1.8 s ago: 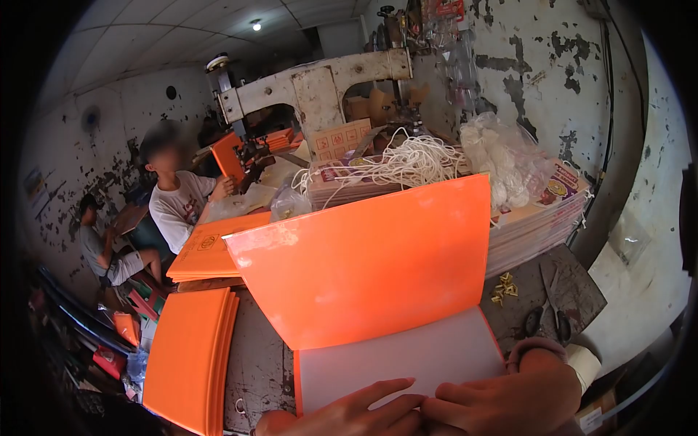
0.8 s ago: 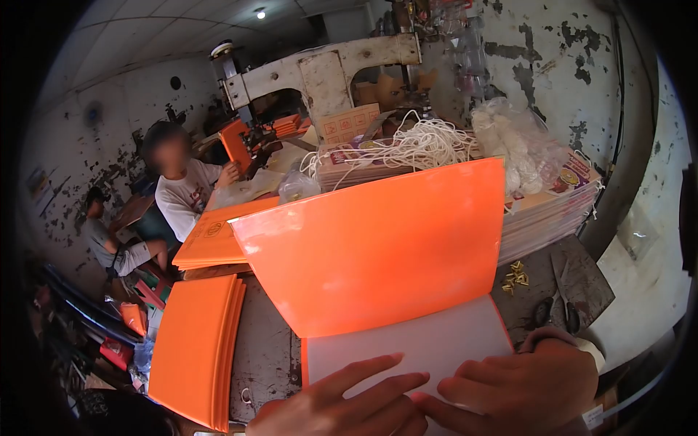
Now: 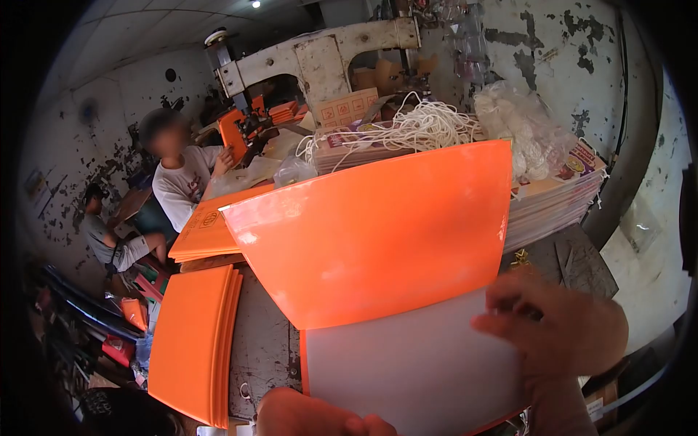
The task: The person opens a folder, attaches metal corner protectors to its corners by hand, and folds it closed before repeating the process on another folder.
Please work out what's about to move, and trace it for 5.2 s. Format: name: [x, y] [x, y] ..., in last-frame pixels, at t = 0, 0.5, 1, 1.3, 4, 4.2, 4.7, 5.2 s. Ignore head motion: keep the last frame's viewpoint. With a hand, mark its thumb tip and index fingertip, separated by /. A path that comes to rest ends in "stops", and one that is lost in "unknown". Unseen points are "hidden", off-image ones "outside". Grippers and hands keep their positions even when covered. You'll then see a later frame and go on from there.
gold metal corner protector: hidden [443, 203] [436, 208] [427, 205] [400, 211] [464, 304] [537, 435] outside
left hand: outside outside outside/[385, 432] outside/[391, 422] unknown
right hand: [500, 325]/[500, 315] [458, 204]/[466, 198] [451, 210]/[459, 206] [442, 207]/[448, 203] [431, 216]/[430, 212] [449, 250]/[448, 245] [539, 431]/[546, 427] outside

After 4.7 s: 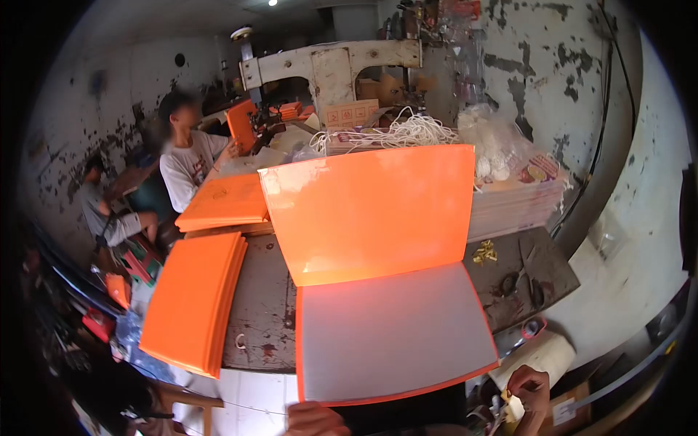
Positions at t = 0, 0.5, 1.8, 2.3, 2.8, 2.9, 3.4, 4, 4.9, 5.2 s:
gold metal corner protector: [506, 396] [404, 416] [303, 404] [303, 403] [304, 404] [304, 403] [304, 401] [305, 402] [303, 409] [303, 409]
left hand: [351, 435]/[344, 435] [405, 422]/[389, 405] [297, 407]/[296, 405] [304, 408]/[298, 406] [303, 409]/[299, 407] [304, 408]/[300, 405] [309, 409]/[298, 398] [306, 413]/[298, 402] [321, 411]/[316, 403] [322, 409]/[317, 401]
right hand: [508, 392]/[514, 388] [412, 425]/[420, 416] [339, 407]/[335, 390] [338, 407]/[335, 389] [334, 396]/[326, 377] [330, 398]/[324, 378] [327, 398]/[322, 379] [326, 399]/[320, 379] [326, 402]/[324, 385] [321, 406]/[323, 387]

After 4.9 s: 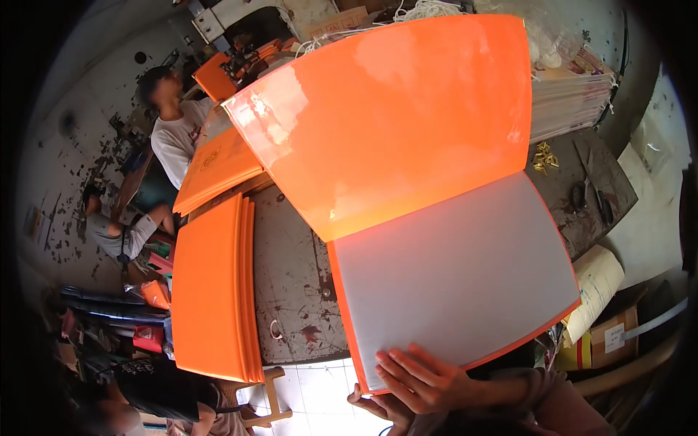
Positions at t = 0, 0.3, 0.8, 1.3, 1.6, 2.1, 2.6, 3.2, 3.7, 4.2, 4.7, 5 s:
orange folder with printed emblem: [423, 205] [424, 205] [424, 206] [424, 205] [425, 205] [427, 209] [435, 223] [450, 252] [450, 239] [428, 154] [442, 165] [459, 159]
gold metal corner protector: [365, 393] [366, 393] [365, 392] [364, 391] [366, 390] [364, 395] [381, 421] outside [307, 377] [248, 138] [229, 166] [204, 166]
left hand: [386, 389]/[378, 377] [386, 385]/[378, 374] [391, 376]/[383, 364] [391, 367]/[384, 355] [381, 367]/[374, 356] [276, 388]/[282, 375] [325, 274]/[297, 240] [325, 265]/[313, 250] [336, 250]/[325, 230] [333, 247]/[318, 204] [320, 249]/[292, 191] [245, 157]/[224, 142]
right hand: [392, 388]/[387, 368] [388, 394]/[386, 370] [390, 391]/[386, 369] [388, 393]/[386, 370] [392, 388]/[385, 370] [446, 359]/[432, 339] [468, 382]/[454, 355] [480, 407]/[470, 380] [482, 365]/[488, 350] [380, 103]/[378, 71] [383, 126]/[355, 63] [381, 131]/[347, 77]

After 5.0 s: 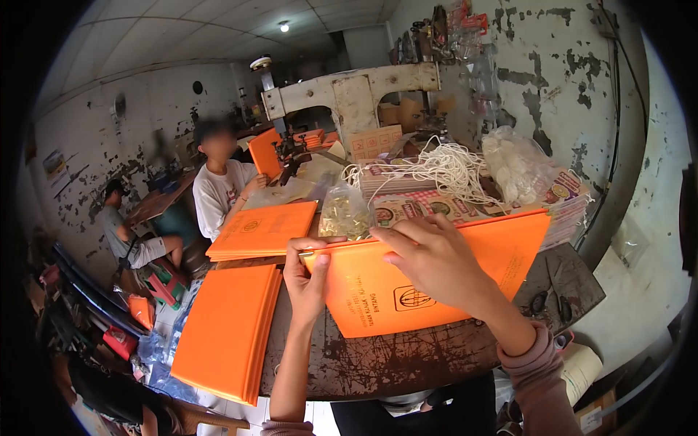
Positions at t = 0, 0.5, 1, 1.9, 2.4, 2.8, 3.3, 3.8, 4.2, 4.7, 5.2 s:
orange folder with printed emblem: [425, 278] [435, 275] [437, 269] [435, 263] [445, 272] [442, 271] [431, 263] [435, 264] [433, 265] [426, 261] [430, 255]
gold metal corner protector: [305, 254] [306, 261] [306, 243] [307, 247] [307, 251] [307, 254] [307, 258] [308, 247] [307, 250] [308, 242] [316, 239]
clear plastic bag of white string: [517, 166] [517, 166] [517, 166] [517, 170] [514, 170] [548, 121] [522, 162] [529, 162] stops
left hand: [322, 255]/[308, 241] [326, 262]/[312, 257] [320, 239]/[315, 240] [320, 245]/[311, 246] [320, 257]/[305, 258] [319, 259]/[305, 259] [322, 256]/[309, 257] [321, 253]/[309, 250] [325, 253]/[310, 246] [331, 250]/[288, 222] [333, 254]/[295, 230]
right hand: [391, 260]/[382, 231] [388, 272]/[383, 241] [560, 173]/[577, 174] [511, 141]/[521, 152] [525, 159]/[528, 160] [538, 88]/[538, 87] [524, 136]/[531, 136] [537, 245]/[526, 231] [515, 256]/[512, 240] [519, 244]/[527, 217] [521, 233]/[544, 198]

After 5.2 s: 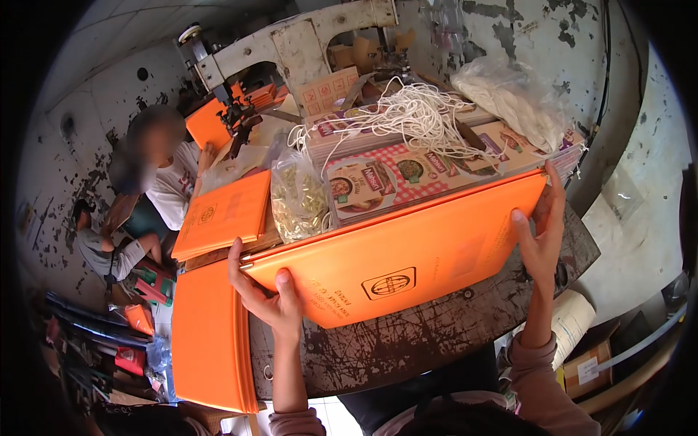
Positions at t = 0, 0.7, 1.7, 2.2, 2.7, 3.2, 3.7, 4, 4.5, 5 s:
orange folder with printed emblem: [401, 256] [419, 248] [411, 253] [409, 252] [412, 255] [415, 253] [414, 257] [417, 252] [418, 252] [436, 248]
gold metal corner protector: hidden hidden [542, 253] [541, 252] [546, 236] [567, 224] [568, 203] [575, 183] [552, 172] [551, 174]
left hand: [279, 266]/[230, 243] [273, 270]/[222, 244] [225, 262]/[243, 251] [223, 271]/[244, 253] [241, 276]/[245, 259] [242, 272]/[246, 256] [234, 280]/[238, 262] [234, 275]/[243, 263] [240, 267]/[250, 259] [250, 266]/[249, 248]
right hand: [518, 208]/[547, 162] [528, 207]/[546, 169] [539, 256]/[553, 283] [535, 259]/[555, 287] [548, 238]/[557, 248] [560, 221]/[558, 216] [572, 206]/[571, 189] [569, 185]/[568, 175] [563, 179]/[562, 172] [558, 182]/[562, 170]

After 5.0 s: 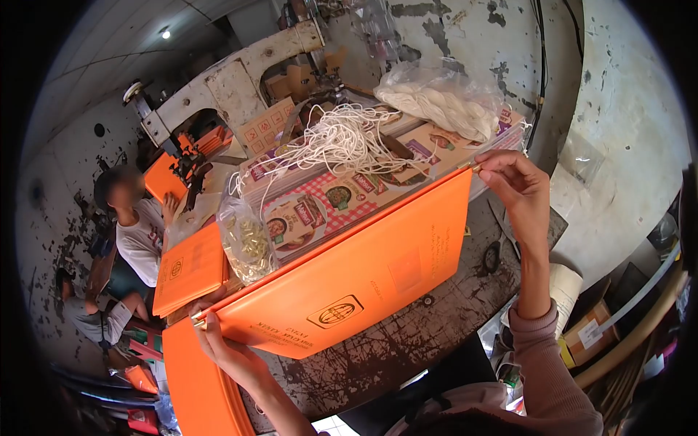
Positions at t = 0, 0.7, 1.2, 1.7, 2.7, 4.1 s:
orange folder with printed emblem: [354, 275] [360, 274] [359, 276] [356, 278] [326, 296] [364, 273]
gold metal corner protector: [200, 323] [203, 327] [202, 327] [199, 329] [204, 314] [199, 308]
gold metal corner protector: [476, 168] [472, 171] [474, 172] [467, 170] [456, 176] [463, 173]
right hand: [485, 174]/[486, 161] [480, 174]/[480, 164] [478, 183]/[478, 171] [473, 168]/[465, 156] [477, 164]/[450, 164] [474, 156]/[435, 155]

